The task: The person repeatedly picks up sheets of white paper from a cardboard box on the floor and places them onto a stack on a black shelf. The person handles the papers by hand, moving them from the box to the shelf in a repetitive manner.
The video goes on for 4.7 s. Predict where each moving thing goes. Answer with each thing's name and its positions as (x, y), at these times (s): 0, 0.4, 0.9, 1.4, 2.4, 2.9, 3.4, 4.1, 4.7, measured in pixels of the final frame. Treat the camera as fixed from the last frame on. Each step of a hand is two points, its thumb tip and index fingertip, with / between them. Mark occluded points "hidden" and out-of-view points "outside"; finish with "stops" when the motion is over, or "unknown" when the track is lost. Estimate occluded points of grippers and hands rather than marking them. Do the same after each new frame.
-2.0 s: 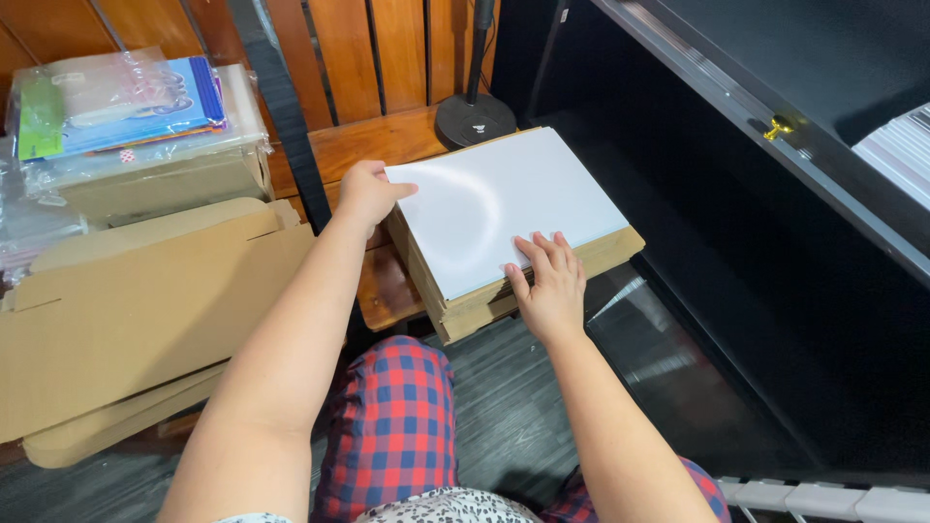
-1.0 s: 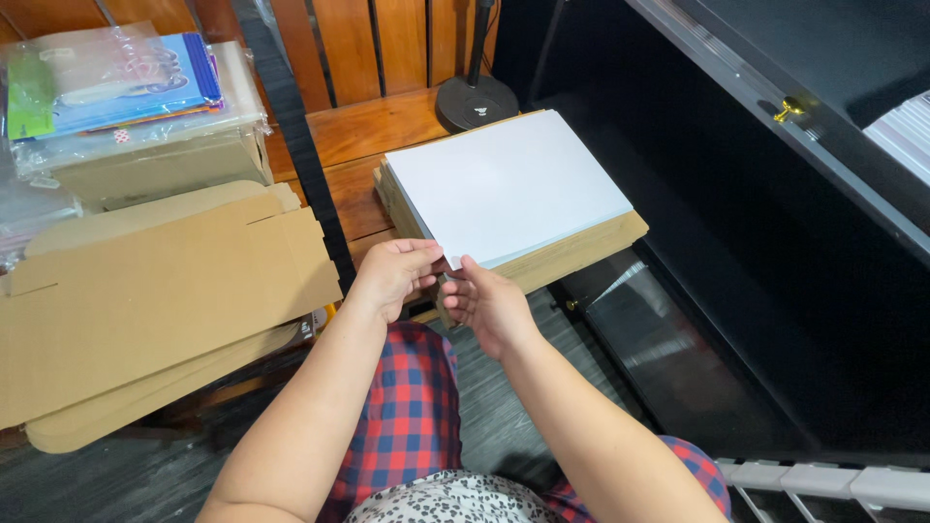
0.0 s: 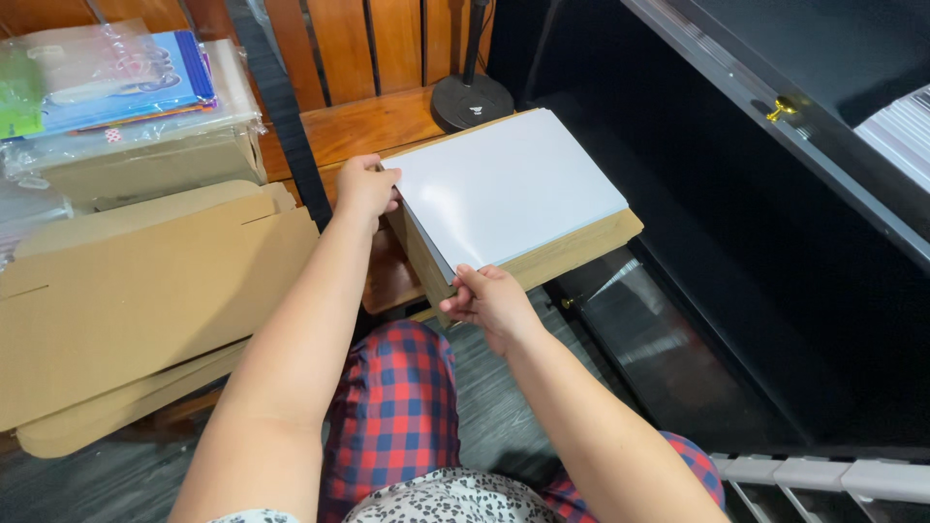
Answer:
glossy white paper sheet: (504, 189) (504, 196) (499, 193) (499, 177) (511, 169) (535, 122) (734, 41) outside outside
left hand: (400, 171)/(377, 160) (397, 180)/(388, 170) (398, 229)/(392, 223) (415, 238)/(410, 233) (423, 220)/(412, 196) (425, 197)/(414, 156) (574, 121)/(566, 65) outside/(913, 45) outside
right hand: (460, 266)/(456, 282) (482, 285)/(477, 303) (531, 282)/(530, 303) (563, 254)/(567, 267) (572, 243)/(579, 222) (609, 214)/(622, 183) (807, 190)/(830, 146) outside outside

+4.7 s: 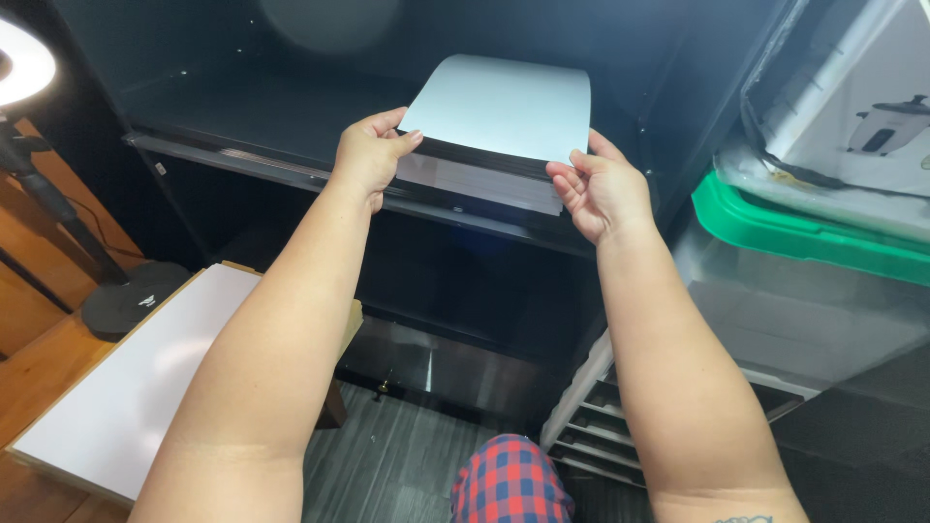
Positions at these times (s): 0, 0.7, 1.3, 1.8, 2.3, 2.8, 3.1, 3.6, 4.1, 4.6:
left hand: (424, 134)/(406, 112) (426, 135)/(410, 120) (420, 141)/(407, 121) (420, 136)/(408, 125) (415, 138)/(403, 124) (417, 141)/(404, 126) (416, 140)/(405, 126) (411, 175)/(412, 132) (408, 272)/(414, 242) (163, 465)/(156, 442)
right hand: (575, 153)/(587, 135) (566, 159)/(583, 152) (560, 159)/(582, 181) (562, 159)/(576, 154) (582, 142)/(574, 156) (573, 155)/(566, 163) (574, 153)/(577, 165) (552, 199)/(561, 168) (544, 215)/(569, 170) (421, 262)/(423, 247)

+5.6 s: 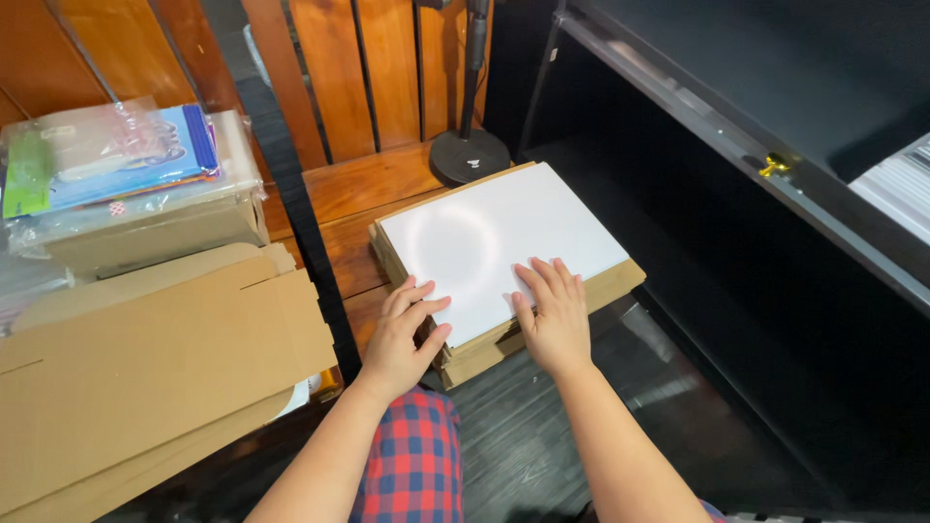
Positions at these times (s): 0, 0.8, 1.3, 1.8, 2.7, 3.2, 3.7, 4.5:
left hand: (448, 330)/(448, 304) (449, 319)/(444, 306) (399, 239)/(389, 216) (400, 239)/(387, 219) (429, 300)/(428, 297) (448, 319)/(444, 318) (453, 322)/(447, 321) (413, 241)/(398, 238)
right hand: (513, 295)/(518, 272) (514, 294)/(519, 267) (514, 294)/(519, 265) (515, 295)/(520, 266) (513, 297)/(519, 267) (478, 326)/(467, 350) (454, 320)/(444, 336) (457, 321)/(454, 343)

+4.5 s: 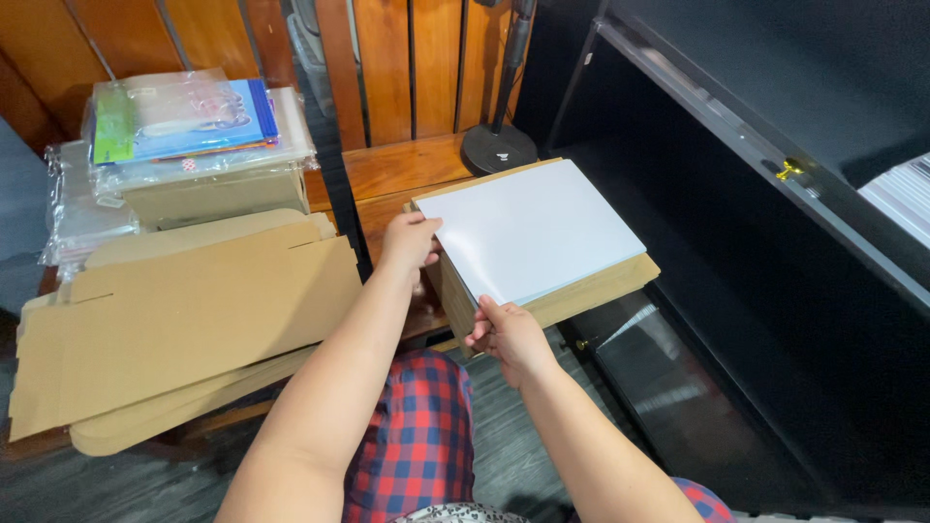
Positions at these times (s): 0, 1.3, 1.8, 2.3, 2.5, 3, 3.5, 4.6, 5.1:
glossy white paper sheet: (529, 228) (537, 222) (556, 232) (561, 238) (562, 236) (565, 234) (590, 180) outside outside
left hand: (444, 220)/(429, 217) (435, 227)/(427, 221) (476, 272)/(462, 266) (487, 279)/(468, 256) (490, 279)/(477, 262) (493, 280)/(482, 255) (485, 250)/(478, 211) (877, 151)/(871, 119) outside
right hand: (482, 295)/(477, 315) (533, 290)/(527, 304) (592, 308)/(596, 315) (620, 308)/(613, 307) (618, 309)/(618, 304) (624, 305)/(630, 293) (651, 272)/(658, 246) outside outside

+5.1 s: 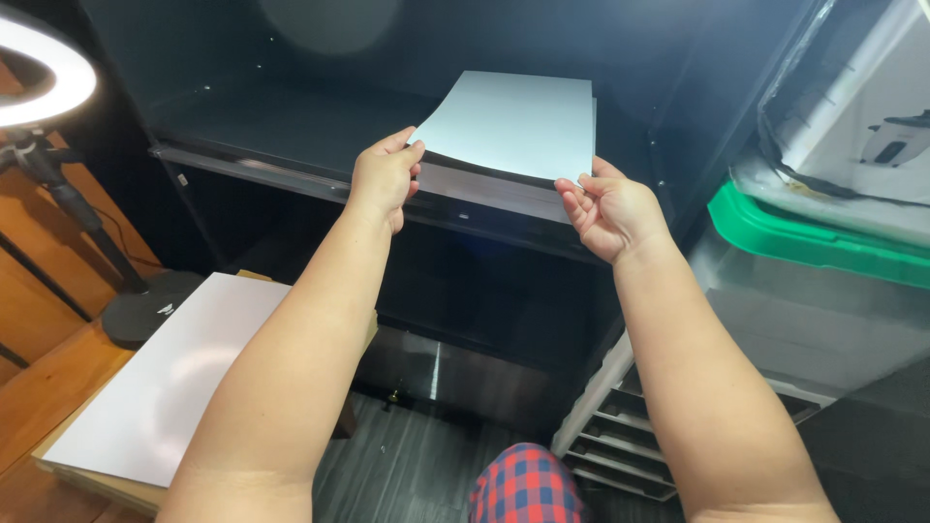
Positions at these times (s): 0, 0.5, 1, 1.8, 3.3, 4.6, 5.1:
glossy white paper sheet: (513, 123) (519, 123) (521, 127) (522, 126) (518, 127) (448, 139) hidden
left hand: (422, 146)/(412, 133) (432, 138)/(423, 127) (434, 143)/(426, 131) (436, 144)/(429, 133) (438, 162)/(423, 144) (158, 484)/(134, 467) (154, 482)/(130, 471)
right hand: (585, 178)/(587, 162) (589, 172)/(589, 158) (589, 168)/(592, 161) (583, 164)/(590, 161) (580, 200)/(603, 171) (253, 430)/(246, 407) (235, 447)/(235, 413)

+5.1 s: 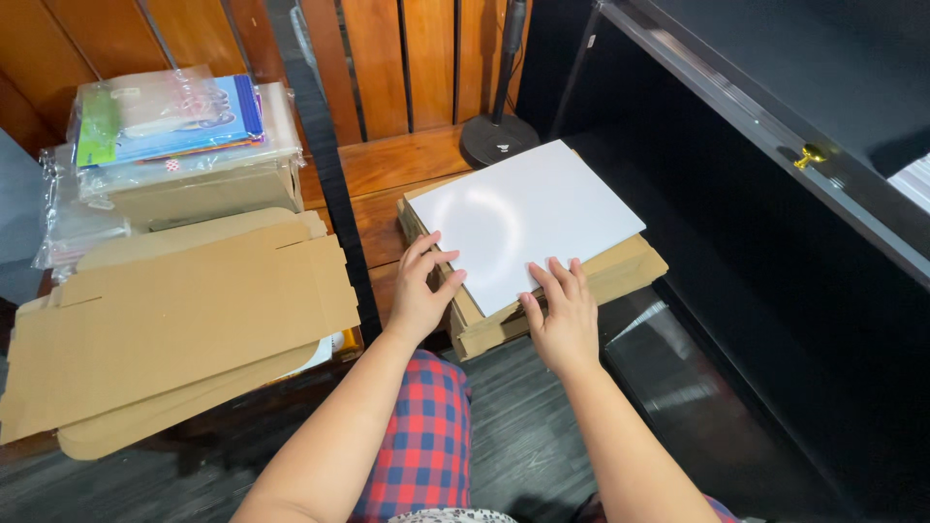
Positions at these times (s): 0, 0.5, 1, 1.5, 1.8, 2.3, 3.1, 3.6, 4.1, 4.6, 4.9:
glossy white paper sheet: (523, 221) (523, 221) (523, 221) (523, 221) (523, 221) (529, 222) (527, 221) (528, 220) (527, 218) (533, 221) (546, 230)
left hand: (463, 274)/(456, 255) (465, 275)/(456, 259) (460, 260)/(454, 258) (437, 221)/(421, 196) (438, 221)/(420, 196) (439, 222)/(419, 194) (461, 266)/(451, 259) (484, 290)/(473, 278) (478, 284)/(464, 276) (488, 278)/(468, 271) (474, 270)/(469, 272)
right hand: (521, 293)/(532, 268) (520, 293)/(533, 269) (520, 294)/(535, 270) (522, 293)/(536, 270) (522, 294)/(536, 270) (523, 292)/(538, 270) (524, 293)/(537, 270) (508, 293)/(497, 321) (496, 292)/(489, 308) (522, 297)/(519, 318) (572, 322)/(574, 341)

